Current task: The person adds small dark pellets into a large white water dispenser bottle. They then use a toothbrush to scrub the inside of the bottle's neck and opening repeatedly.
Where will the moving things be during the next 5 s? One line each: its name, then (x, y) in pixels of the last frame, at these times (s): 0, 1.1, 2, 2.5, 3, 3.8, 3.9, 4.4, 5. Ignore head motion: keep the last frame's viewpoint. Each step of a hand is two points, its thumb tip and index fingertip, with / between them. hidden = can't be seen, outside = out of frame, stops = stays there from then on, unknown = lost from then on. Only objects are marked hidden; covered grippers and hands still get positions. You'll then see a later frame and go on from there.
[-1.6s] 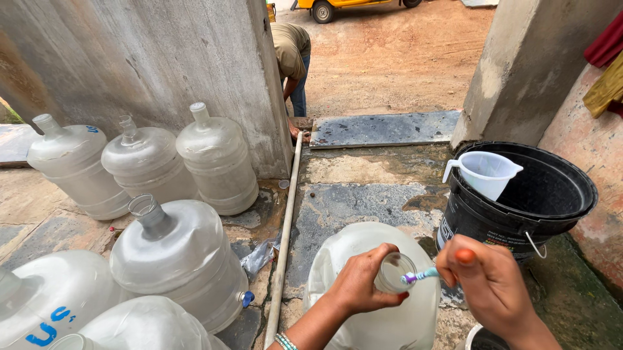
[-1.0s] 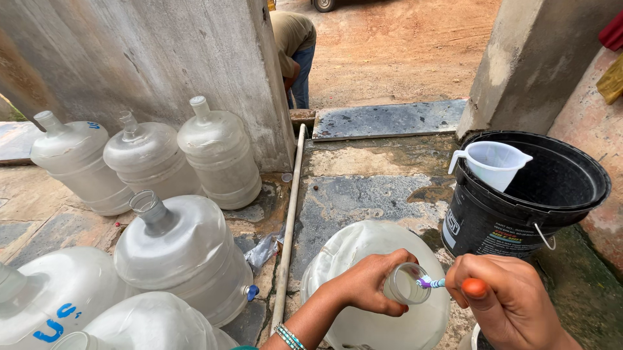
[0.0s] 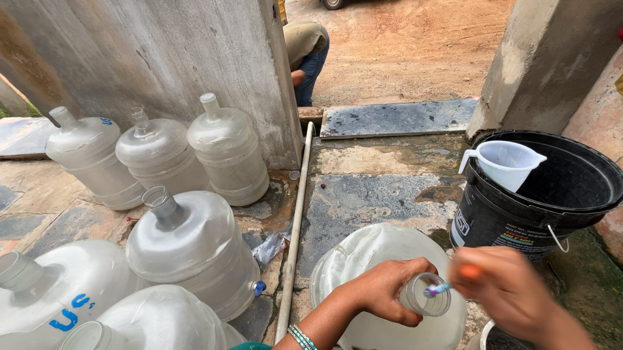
purple and blue toothbrush: (442, 288) (440, 285) (459, 293) (460, 288) (431, 282) (422, 273) (422, 279) (420, 281) (418, 285)
large translucent white water bottle: (387, 294) (397, 291) (401, 291) (400, 288) (392, 289) (395, 288) (396, 289) (400, 286) (392, 288)
left hand: (413, 319)/(432, 279) (436, 325)/(425, 256) (433, 318)/(425, 266) (428, 313)/(423, 263) (408, 305)/(413, 256) (428, 296)/(409, 246) (427, 298)/(409, 246) (426, 296)/(406, 241) (411, 305)/(422, 257)
right hand: (470, 272)/(460, 283) (452, 272)/(453, 278) (484, 312)/(484, 312) (487, 322)/(485, 311) (455, 290)/(454, 294) (440, 270)/(435, 268) (429, 266)/(427, 265) (427, 275)/(426, 270) (434, 281)/(432, 280)

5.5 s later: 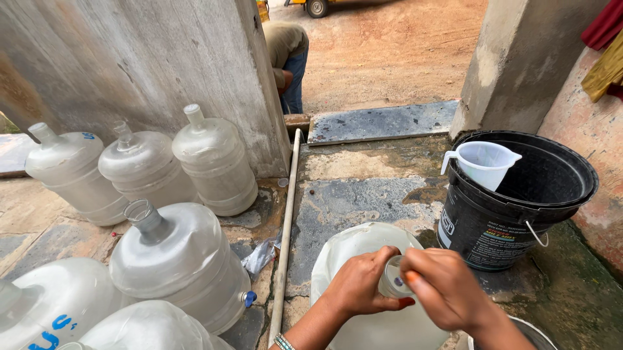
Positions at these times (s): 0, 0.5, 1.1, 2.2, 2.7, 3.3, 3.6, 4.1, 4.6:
purple and blue toothbrush: (400, 281) (416, 294) (405, 291) (427, 283) (427, 284) (428, 277) (395, 290) hidden hidden
left hand: (409, 305)/(394, 253) (400, 327)/(408, 281) (398, 315)/(406, 269) (401, 311)/(406, 262) (401, 307)/(399, 258) (405, 298)/(392, 247) (392, 316)/(395, 267) (391, 315)/(404, 268) (409, 311)/(403, 260)
right hand: (415, 280)/(415, 278) (451, 295)/(442, 294) (423, 302)/(424, 294) (463, 304)/(463, 301) (461, 302)/(455, 298) (462, 312)/(455, 297) (414, 303)/(414, 296) (405, 297)/(409, 292) (400, 305)/(401, 298)

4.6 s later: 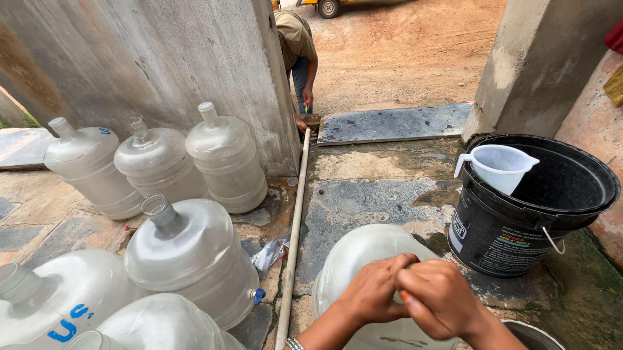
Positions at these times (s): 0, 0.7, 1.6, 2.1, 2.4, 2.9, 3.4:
purple and blue toothbrush: hidden hidden (441, 283) (446, 283) (423, 279) stops
large translucent white water bottle: (383, 291) (379, 293) (386, 292) (390, 292) (393, 292) stops
left hand: (420, 309)/(415, 258) (406, 321)/(413, 277) (423, 307)/(418, 261) (424, 311)/(420, 264) (431, 313)/(420, 268) (427, 316)/(418, 271) (425, 308)/(419, 260)
right hand: (412, 302)/(413, 295) (422, 295)/(422, 290) (480, 288)/(475, 297) (479, 292)/(475, 294) (424, 262)/(434, 270) (413, 277)/(422, 282) (439, 278)/(438, 283)

